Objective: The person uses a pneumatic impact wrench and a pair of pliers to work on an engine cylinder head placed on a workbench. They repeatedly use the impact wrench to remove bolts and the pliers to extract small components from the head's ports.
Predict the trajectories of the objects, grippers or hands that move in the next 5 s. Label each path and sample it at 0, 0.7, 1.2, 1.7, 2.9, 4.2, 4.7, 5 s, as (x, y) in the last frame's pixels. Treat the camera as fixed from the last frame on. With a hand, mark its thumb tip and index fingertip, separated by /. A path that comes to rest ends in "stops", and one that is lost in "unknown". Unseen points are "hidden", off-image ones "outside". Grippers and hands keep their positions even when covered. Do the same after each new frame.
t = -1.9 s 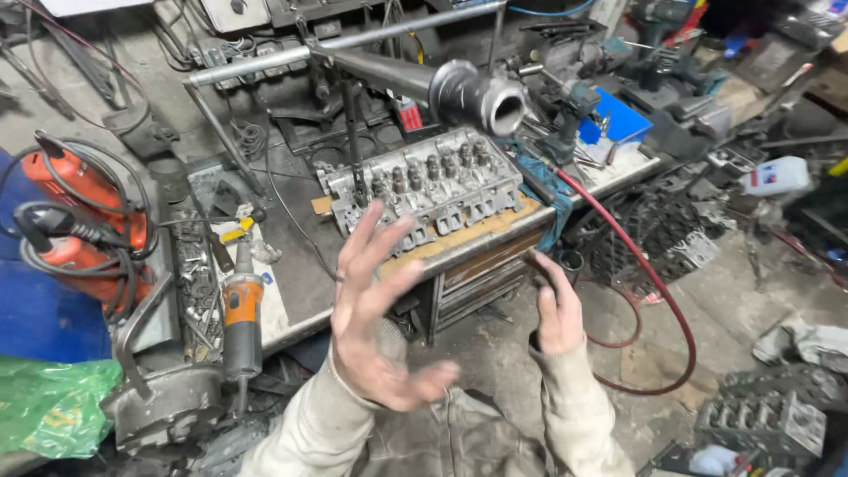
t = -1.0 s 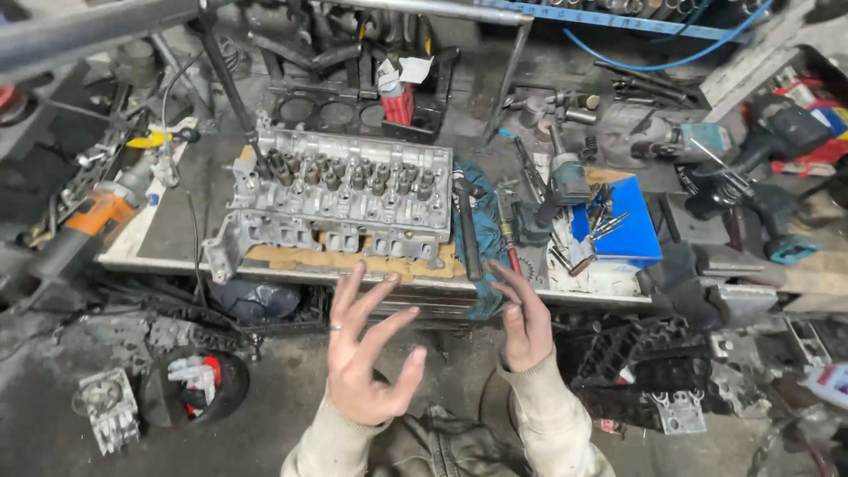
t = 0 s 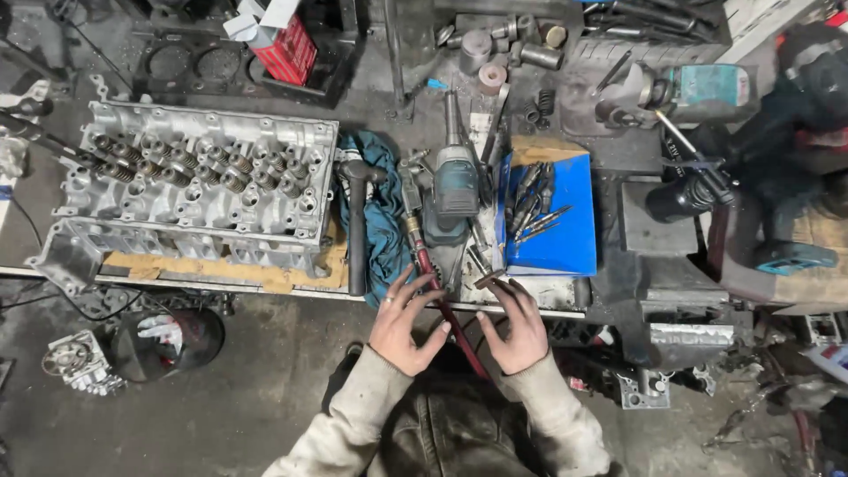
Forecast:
long steel ring-handled forceps: hidden hidden hidden hidden hidden hidden (205, 200) (190, 251)
left hand: (444, 327)/(439, 294) (373, 305)/(367, 274) (279, 276)/(283, 247) (253, 273)/(291, 202) (310, 285)/(367, 234) outside (72, 216)/(63, 180) (69, 265)/(68, 237)
right hand: (482, 313)/(493, 283) (408, 285)/(411, 258) (323, 264)/(335, 236) (312, 270)/(353, 225) (410, 261)/(417, 238) outside (143, 208)/(141, 191) (126, 256)/(122, 235)

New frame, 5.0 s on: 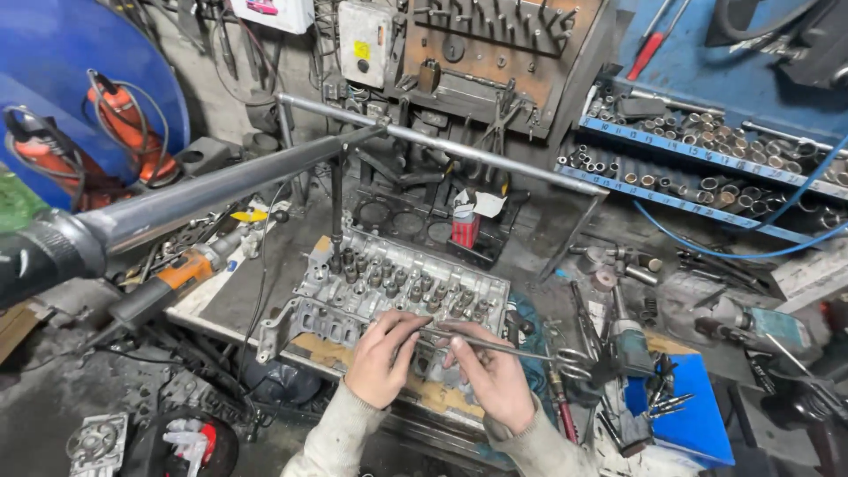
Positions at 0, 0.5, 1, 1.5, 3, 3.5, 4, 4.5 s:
long steel ring-handled forceps: (510, 350) (453, 373) (402, 346) (403, 298) (400, 247) (395, 248) (397, 243) (397, 252)
steel valve spring compressor lever: (298, 159) (298, 159) (298, 159) (298, 159) (333, 187) (332, 151) (330, 151) (309, 174)
left hand: (413, 337)/(425, 318) (381, 343)/(394, 330) (361, 315)/(372, 303) (366, 320)/(366, 289) (240, 149)/(245, 174) (281, 144)/(309, 175) (263, 140)/(323, 171) (333, 188)/(324, 190)
right hand: (455, 342)/(442, 326) (413, 361)/(410, 343) (371, 329)/(376, 313) (380, 300)/(379, 296) (367, 248)/(365, 251) stops

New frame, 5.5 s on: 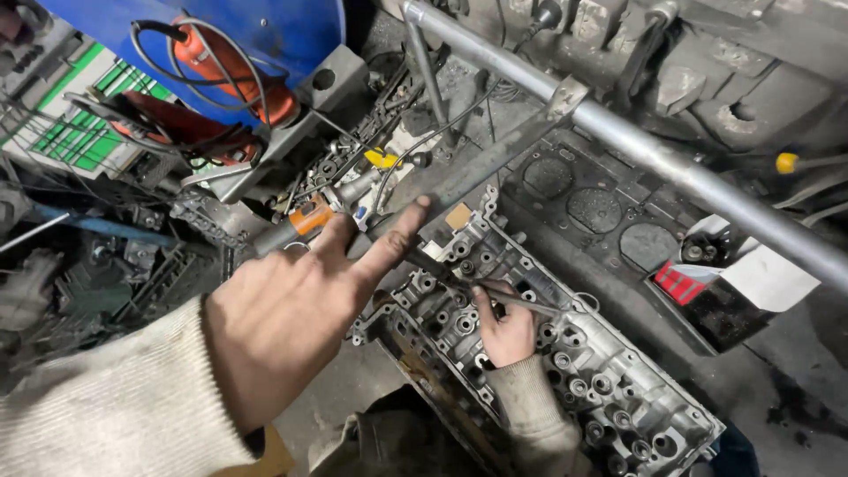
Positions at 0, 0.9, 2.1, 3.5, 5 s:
long steel ring-handled forceps: (522, 302) (517, 304) (539, 291) (573, 330) (569, 310)
steel valve spring compressor lever: (364, 241) (356, 250) (341, 239) (399, 172) (354, 221)
left hand: (338, 273)/(418, 201) (400, 365)/(446, 310) (402, 341)/(426, 297) (391, 270)/(386, 264) (348, 305)/(362, 193)
right hand: (482, 292)/(480, 286) (474, 292)/(476, 282) (530, 287)/(521, 287) (521, 311)/(512, 302) (514, 292)/(518, 280)

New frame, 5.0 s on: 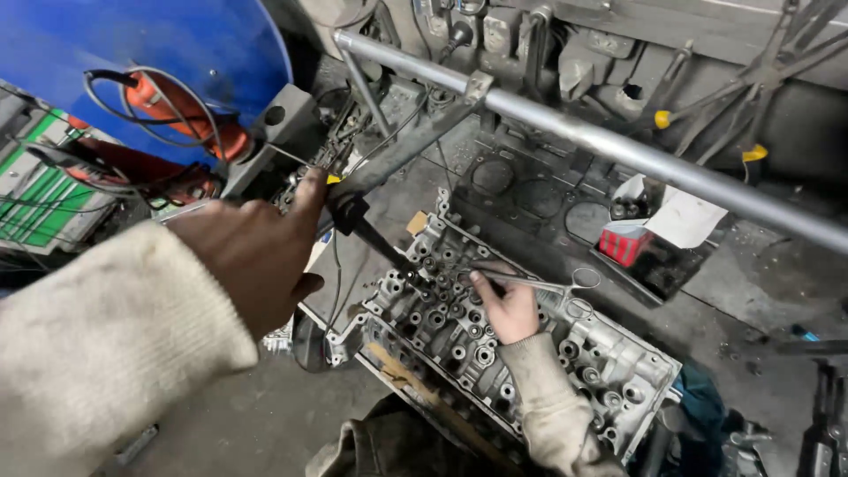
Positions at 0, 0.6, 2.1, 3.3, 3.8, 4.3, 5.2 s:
long steel ring-handled forceps: (530, 281) (492, 55) (457, 243) (520, 308) (512, 305) (511, 312) (540, 294)
steel valve spring compressor lever: (311, 212) (329, 183) (353, 218) (355, 244) (338, 251) (340, 253) (349, 239)
left hand: (310, 275)/(311, 175) (311, 222)/(333, 158) (336, 239)/(361, 181) (360, 237)/(371, 193) (346, 247)/(372, 192) (338, 255)/(365, 196) (342, 247)/(363, 193)
right hand: (478, 274)/(480, 263) (454, 27)/(461, 48) (456, 296)/(433, 272) (471, 303)/(466, 302) (471, 300)/(464, 296) (466, 314)/(459, 303) (487, 293)/(481, 289)

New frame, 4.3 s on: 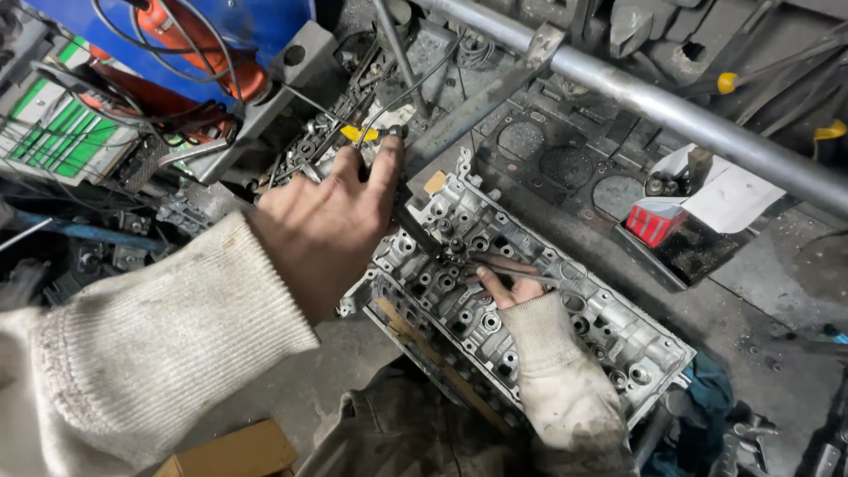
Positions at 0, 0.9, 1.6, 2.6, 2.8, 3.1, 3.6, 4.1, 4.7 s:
long steel ring-handled forceps: (527, 276) (561, 259) (514, 271) (437, 171) (470, 175) (556, 247) (618, 316) (649, 318) (572, 284)
steel valve spring compressor lever: (358, 192) (365, 178) (363, 190) (366, 172) (369, 175) (379, 153) (334, 172) stops
left hand: (356, 194)/(388, 132) (360, 185)/(386, 128) (359, 182)/(396, 129) (369, 177)/(396, 127) (368, 168)/(404, 112) (412, 157)/(428, 109) (518, 316)/(518, 295) (513, 272)/(525, 275) (383, 216)/(379, 208)
right hand: (481, 273)/(475, 261) (505, 253)/(499, 249) (479, 264)/(475, 251) (430, 165)/(439, 176) (453, 185)/(469, 192) (567, 232)/(550, 242) (640, 299)/(597, 286) (640, 298)/(607, 288) (546, 271)/(537, 266)

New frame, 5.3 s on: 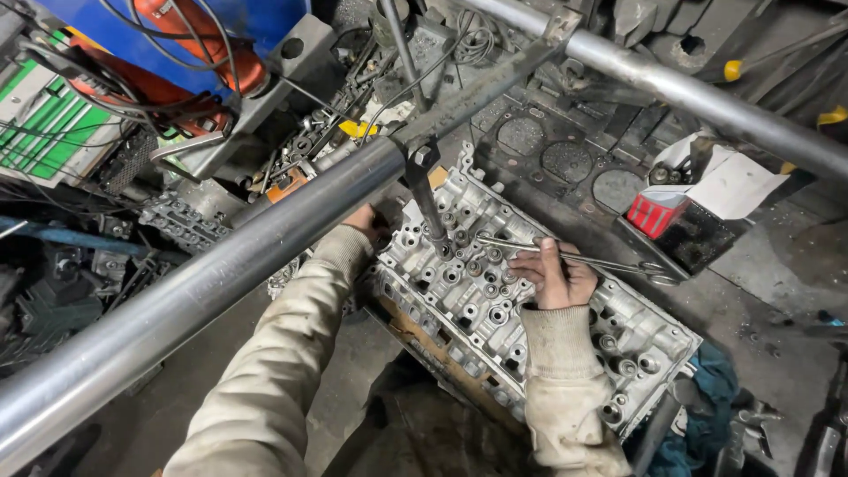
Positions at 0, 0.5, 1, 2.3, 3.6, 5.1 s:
long steel ring-handled forceps: (576, 257) (639, 240) (571, 85) (512, 256) (589, 252) (560, 268)
steel valve spring compressor lever: (371, 170) (371, 170) (377, 179) (414, 249) (421, 218) (416, 212)
left hand: (387, 233)/(381, 223) (401, 268)/(347, 148) (227, 221)/(319, 207) (296, 317)/(379, 272) (437, 266)/(473, 183) (441, 233)/(440, 155)
right hand: (551, 242)/(540, 245) (639, 202)/(633, 163) (529, 41)/(523, 56) (477, 282)/(484, 248) (598, 243)/(575, 252) (530, 265)/(526, 259)

